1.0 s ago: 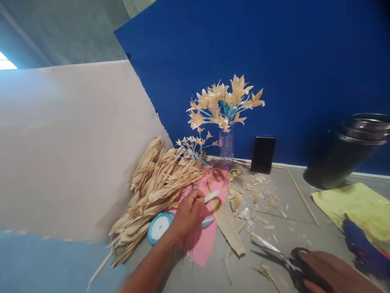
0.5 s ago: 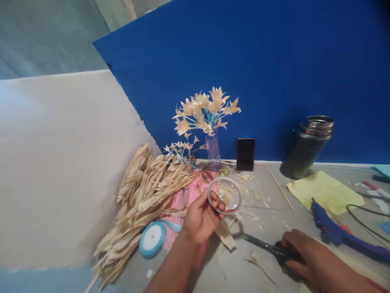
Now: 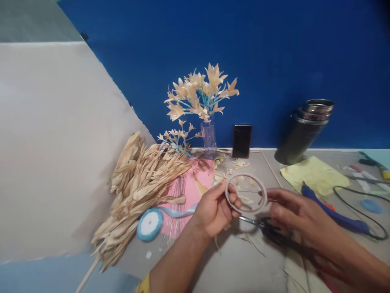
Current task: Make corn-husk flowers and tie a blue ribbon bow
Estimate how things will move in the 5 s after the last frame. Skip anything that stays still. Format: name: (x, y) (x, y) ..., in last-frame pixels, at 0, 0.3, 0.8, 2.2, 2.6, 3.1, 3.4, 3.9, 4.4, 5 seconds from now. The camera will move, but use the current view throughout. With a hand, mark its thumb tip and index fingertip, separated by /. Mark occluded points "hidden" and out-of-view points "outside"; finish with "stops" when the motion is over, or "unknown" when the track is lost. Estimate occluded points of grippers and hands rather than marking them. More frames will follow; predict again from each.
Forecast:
white double-sided tape roll: (246, 194) (258, 195) (257, 195) (257, 213) (261, 222) (262, 222) (265, 230) (263, 221) (257, 218) (263, 211)
left hand: (226, 180)/(233, 190) (257, 204)/(256, 198) (252, 200)/(253, 200) (248, 222)/(253, 232) (256, 236)/(265, 244) (253, 235)/(260, 245) (261, 240)/(268, 251) (258, 242)/(276, 234) (248, 232)/(262, 234) (240, 203)/(235, 211)
right hand: (266, 207)/(263, 204) (267, 195)/(265, 206) (273, 207)/(261, 213) (266, 212)/(256, 205) (271, 214)/(258, 209) (271, 211)/(261, 216) (275, 222)/(260, 211) (273, 207)/(263, 209) (272, 212)/(263, 211) (278, 210)/(269, 207)

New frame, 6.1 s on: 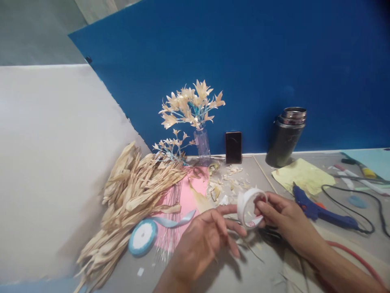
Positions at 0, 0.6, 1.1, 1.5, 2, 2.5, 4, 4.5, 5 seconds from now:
white double-sided tape roll: (252, 208) (225, 199) (216, 190) (226, 200) (228, 205) (175, 203) (176, 198) stops
black-handled scissors: (268, 234) (259, 228) (255, 222) (251, 218) (256, 225) (254, 222) (260, 219) (260, 227) hidden
short piece of white tape: hidden hidden hidden hidden hidden (230, 202) (226, 203) (233, 206) (248, 216)
left hand: (208, 215)/(227, 229) (223, 212)/(215, 193) (218, 202)/(210, 196) (228, 213)/(223, 205) (231, 220)/(227, 210) (185, 200)/(189, 197) (226, 190)/(224, 196) (236, 195)/(235, 209) (252, 205)/(251, 219)
right hand: (255, 201)/(257, 211) (273, 228)/(269, 230) unknown

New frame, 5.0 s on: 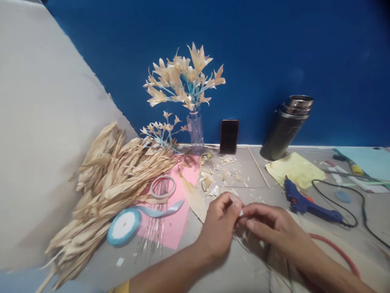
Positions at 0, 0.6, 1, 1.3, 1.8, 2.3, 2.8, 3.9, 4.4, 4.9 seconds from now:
short piece of white tape: (239, 211) (247, 216) (245, 219) (244, 216) (240, 212) (242, 212) (245, 215) (249, 225) stops
left hand: (245, 200)/(242, 213) (248, 206)/(246, 216) (243, 209)/(243, 220) (251, 208)/(246, 223) (248, 207)/(242, 217) (248, 208)/(243, 218) (240, 214)/(241, 207) (246, 220)/(250, 230) stops
right hand: (244, 222)/(238, 222) (247, 221)/(250, 228) (246, 224)/(249, 230) (252, 227)/(250, 233) (250, 224)/(248, 232) (248, 224)/(250, 232) (252, 220)/(253, 226) (252, 224)/(252, 235) (250, 224)/(248, 235) (249, 226)/(250, 239)

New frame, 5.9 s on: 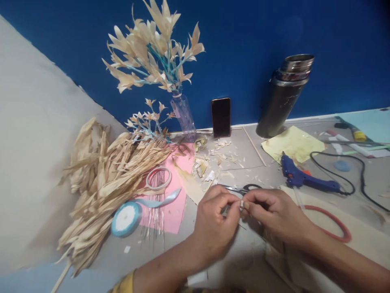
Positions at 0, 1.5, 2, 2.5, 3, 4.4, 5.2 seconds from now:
left hand: (236, 203)/(243, 209) (238, 204)/(245, 212) (240, 204)/(246, 213) (238, 205)/(246, 212) (241, 205)/(247, 215) (242, 208)/(255, 196) (241, 206)/(253, 198)
right hand: (245, 205)/(245, 217) (248, 207)/(247, 218) (248, 207)/(248, 218) (248, 208)/(247, 219) (249, 208)/(251, 220) (251, 198)/(247, 206) (251, 198)/(250, 210)

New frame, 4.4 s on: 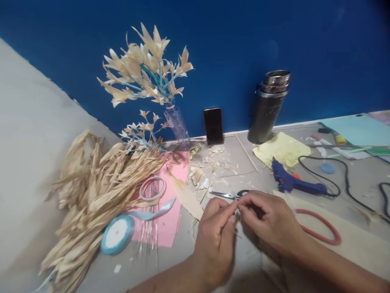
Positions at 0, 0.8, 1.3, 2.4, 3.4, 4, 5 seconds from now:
short piece of white tape: (238, 208) (237, 210) (238, 212) (234, 217) (239, 209) (234, 209) (238, 212)
left hand: (234, 216)/(246, 203) (233, 213)/(244, 205) (235, 218)/(247, 209) (231, 215)/(236, 220) (237, 215)/(247, 213) (233, 207)/(239, 211) (238, 210)/(240, 220)
right hand: (243, 205)/(240, 213) (243, 205)/(243, 217) (247, 208)/(245, 219) (240, 212)/(238, 222) (246, 205)/(244, 215) (238, 206)/(237, 215) (243, 211)/(244, 220)

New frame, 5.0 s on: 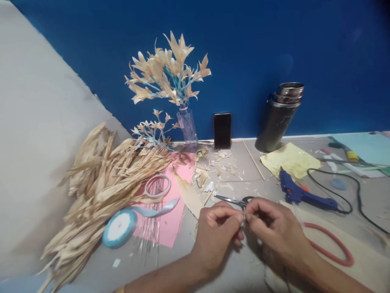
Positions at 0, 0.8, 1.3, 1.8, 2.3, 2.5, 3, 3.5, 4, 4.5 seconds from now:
left hand: (245, 215)/(247, 225) (244, 214)/(242, 225) (245, 213)/(238, 222) (235, 203)/(234, 216) (242, 219)/(241, 223) (247, 219)/(240, 220) (242, 215)/(236, 218) (238, 217)/(236, 221) (236, 221)/(237, 228) (236, 219)/(237, 225)
right hand: (250, 217)/(250, 226) (251, 221)/(250, 229) (250, 220)/(251, 228) (249, 217)/(252, 223) (247, 220)/(250, 227) (243, 214)/(247, 224) (239, 220)/(239, 226) (240, 220)/(241, 229) stops

